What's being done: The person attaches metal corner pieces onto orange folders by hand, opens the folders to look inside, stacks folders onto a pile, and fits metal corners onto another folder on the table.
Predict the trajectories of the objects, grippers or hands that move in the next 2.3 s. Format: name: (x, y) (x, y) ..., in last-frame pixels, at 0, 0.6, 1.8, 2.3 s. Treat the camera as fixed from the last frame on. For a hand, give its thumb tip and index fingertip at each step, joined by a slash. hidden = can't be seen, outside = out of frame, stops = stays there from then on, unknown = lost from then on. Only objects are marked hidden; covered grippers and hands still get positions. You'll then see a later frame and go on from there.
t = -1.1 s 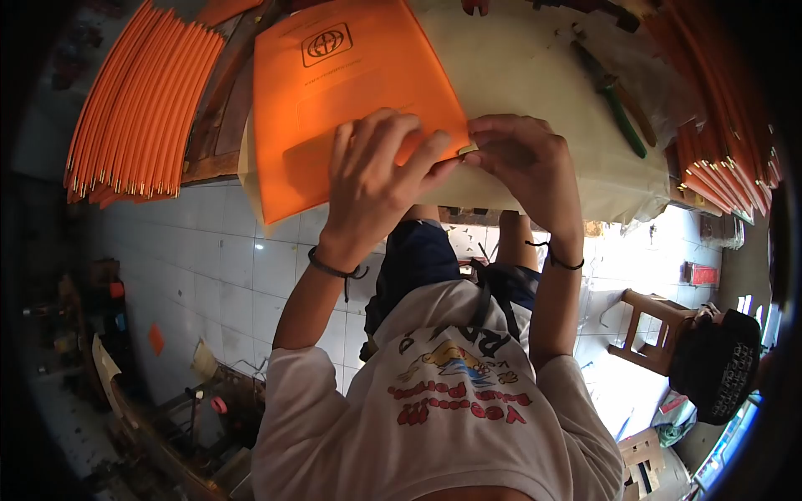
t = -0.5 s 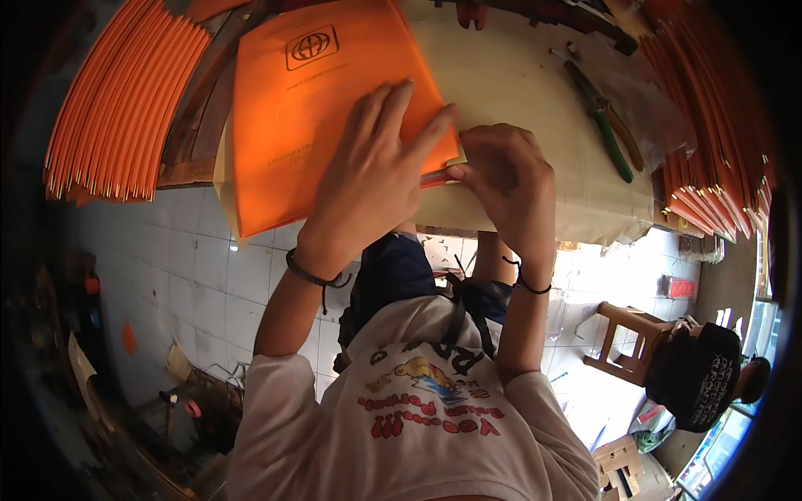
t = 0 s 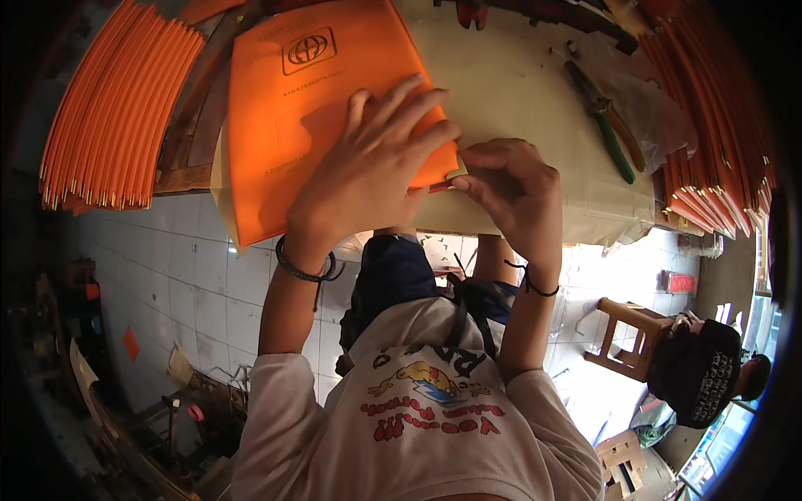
small gold metal corner piece: (459, 172) (457, 174) (454, 177) (439, 238)
left hand: (424, 176)/(452, 129) (421, 177)/(447, 128) (424, 183)/(443, 139) (393, 226)/(445, 201)
right hand: (457, 185)/(472, 161) (450, 191)/(469, 165) (441, 197)/(466, 165) (608, 148)/(627, 135)

